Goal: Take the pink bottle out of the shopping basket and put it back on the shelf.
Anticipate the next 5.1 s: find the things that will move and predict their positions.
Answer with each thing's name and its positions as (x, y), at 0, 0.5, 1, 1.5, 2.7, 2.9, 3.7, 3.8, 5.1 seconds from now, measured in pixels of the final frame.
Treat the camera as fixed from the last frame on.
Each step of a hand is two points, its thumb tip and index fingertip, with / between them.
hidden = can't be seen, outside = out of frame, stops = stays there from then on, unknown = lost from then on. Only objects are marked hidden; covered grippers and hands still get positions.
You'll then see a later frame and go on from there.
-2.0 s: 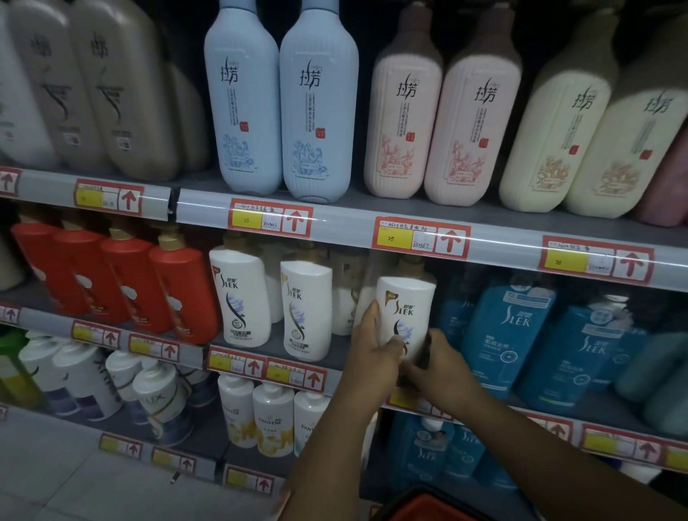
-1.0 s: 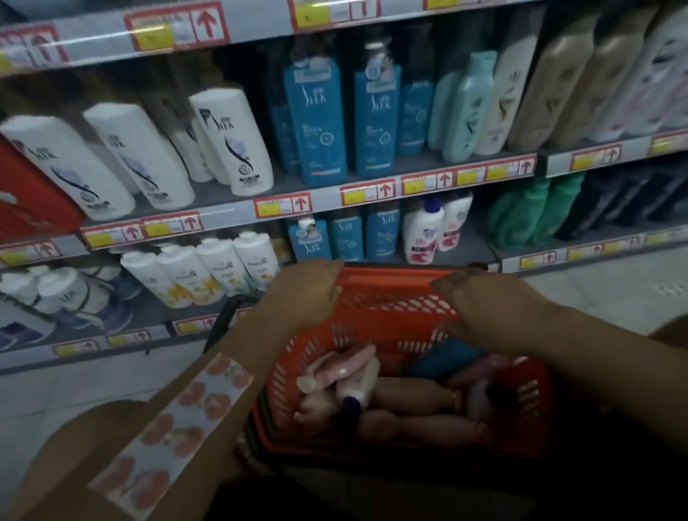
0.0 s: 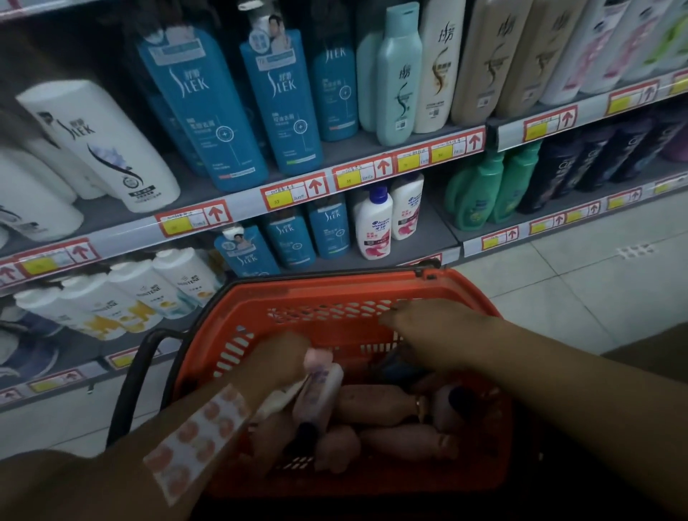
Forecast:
light pink flip-cap bottle: (317, 360) (344, 316) (338, 281) (316, 250) outside outside hidden hidden hidden
left hand: (310, 367)/(299, 357) (319, 291)/(316, 288) (302, 221)/(305, 215) (256, 178)/(274, 157) unknown
right hand: (392, 355)/(377, 318) (361, 387)/(355, 327) (340, 371)/(339, 318) (305, 359)/(302, 294) (98, 57)/(122, 50) outside unknown

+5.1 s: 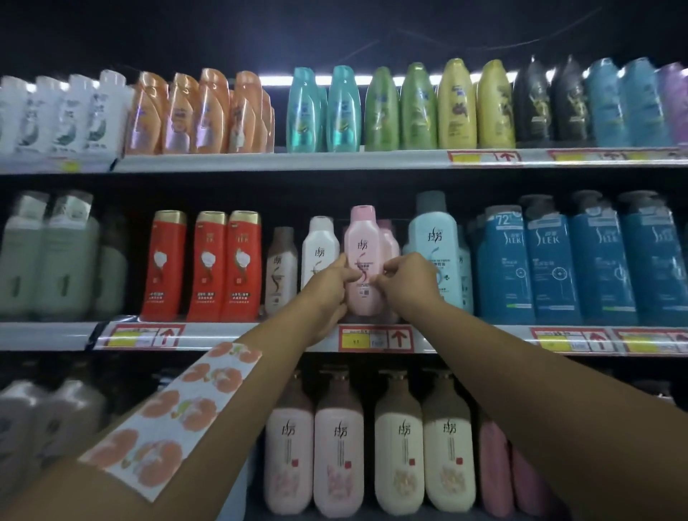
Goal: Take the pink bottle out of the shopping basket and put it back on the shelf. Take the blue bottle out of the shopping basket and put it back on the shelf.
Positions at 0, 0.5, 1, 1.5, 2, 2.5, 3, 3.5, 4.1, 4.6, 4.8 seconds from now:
left hand: (357, 275)/(364, 256) (358, 278)/(360, 273) (370, 380)/(354, 362) outside outside unknown
right hand: (375, 275)/(382, 271) (368, 288)/(374, 271) (406, 393)/(412, 369) outside outside unknown

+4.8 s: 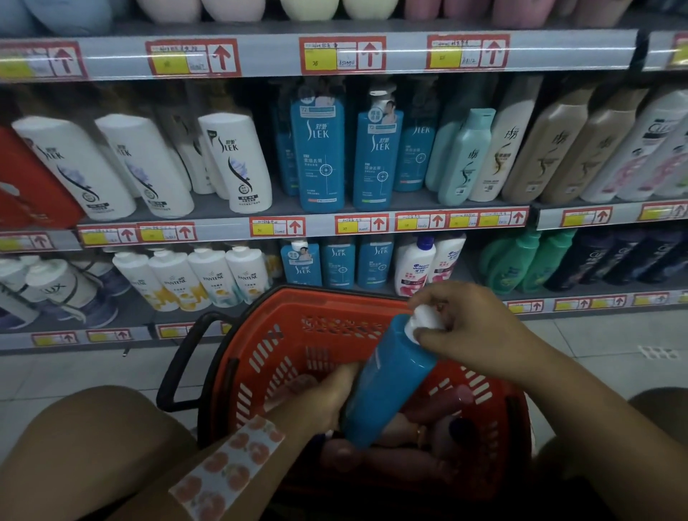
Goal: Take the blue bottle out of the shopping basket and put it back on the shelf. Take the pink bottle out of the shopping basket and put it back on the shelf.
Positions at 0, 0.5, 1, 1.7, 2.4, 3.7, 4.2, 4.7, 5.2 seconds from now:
blue SLEK pump bottle: (389, 378) (396, 395) (407, 341) (415, 240) (378, 264) stops
left hand: (373, 363)/(387, 387) (385, 362)/(400, 398) (389, 319)/(406, 338) (398, 223)/(408, 236) (366, 251)/(374, 251) (364, 265)/(367, 249) (351, 391)/(351, 375) (356, 448)/(346, 385) (356, 452)/(350, 425)
right hand: (416, 337)/(408, 312) (397, 337)/(413, 321) (416, 272)/(418, 273) (412, 211)/(414, 196) (374, 255)/(374, 240) (403, 277)/(393, 260) (436, 393)/(415, 368) (432, 455)/(418, 432) (416, 455)/(411, 426)

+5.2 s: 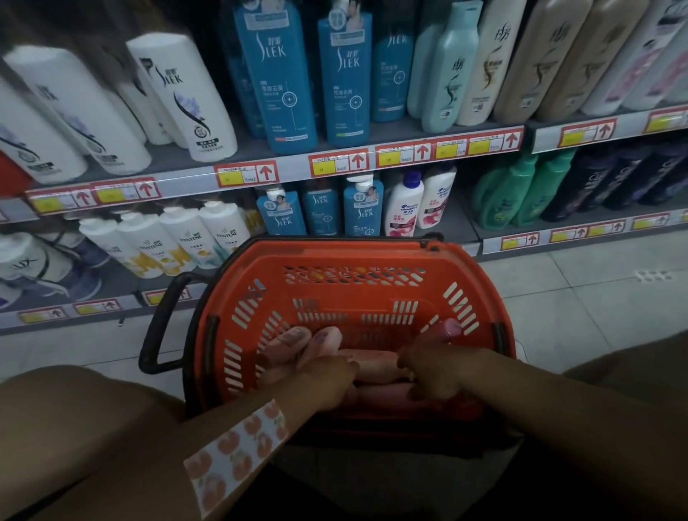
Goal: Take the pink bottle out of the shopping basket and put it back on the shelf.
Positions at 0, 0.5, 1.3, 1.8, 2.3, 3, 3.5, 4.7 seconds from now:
pale pink pump bottle: (346, 394) (341, 374) (350, 315) (257, 256) (65, 80) outside outside outside
left hand: (351, 393)/(345, 369) (349, 363)/(340, 355) (356, 267)/(367, 252) (238, 180)/(243, 132) outside outside outside outside
right hand: (408, 391)/(404, 365) (406, 392)/(398, 366) (361, 351)/(355, 321) (283, 297)/(276, 260) (124, 156)/(132, 92) outside outside (292, 120)/(282, 86)

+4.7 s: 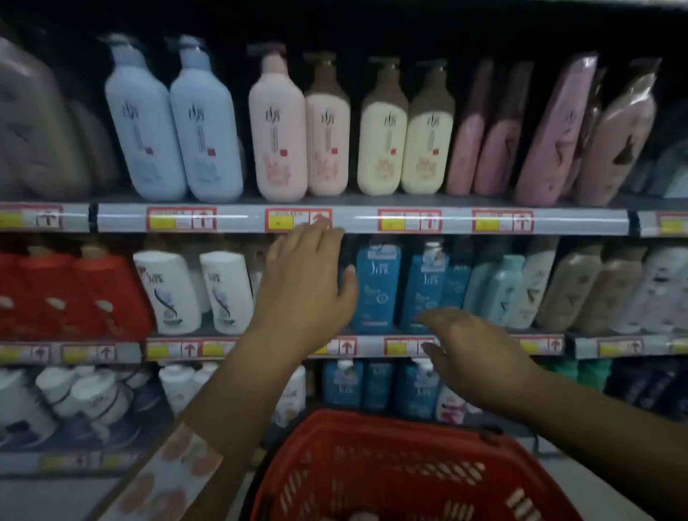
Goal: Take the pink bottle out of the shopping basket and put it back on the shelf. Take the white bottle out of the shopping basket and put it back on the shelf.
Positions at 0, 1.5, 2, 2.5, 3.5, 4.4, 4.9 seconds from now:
white Head & Shoulders bottle with blue cap: hidden hidden hidden outside (480, 502) (558, 379) (532, 402)

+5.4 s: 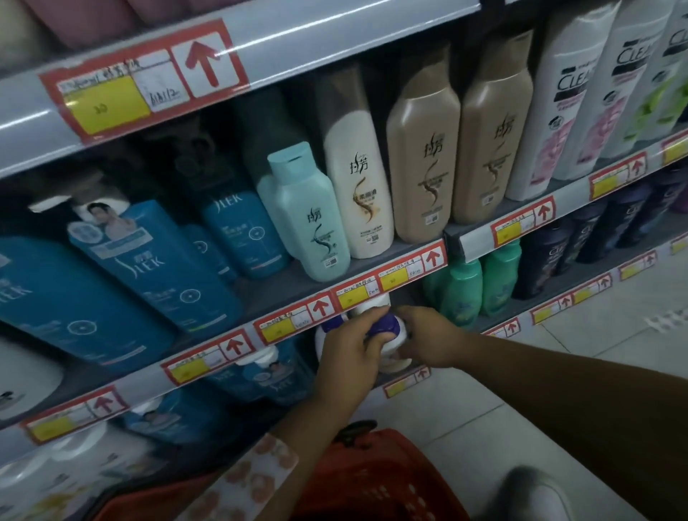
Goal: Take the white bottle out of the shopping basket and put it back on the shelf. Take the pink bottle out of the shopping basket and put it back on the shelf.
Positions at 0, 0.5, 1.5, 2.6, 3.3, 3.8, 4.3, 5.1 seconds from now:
white Head & Shoulders bottle with blue cap: (387, 339) (386, 334) (353, 405) stops
left hand: (384, 333)/(386, 308) (385, 311)/(381, 296) outside outside outside outside outside outside
right hand: (390, 357)/(381, 321) (394, 335)/(387, 306) outside outside outside outside outside (237, 450)/(220, 434)

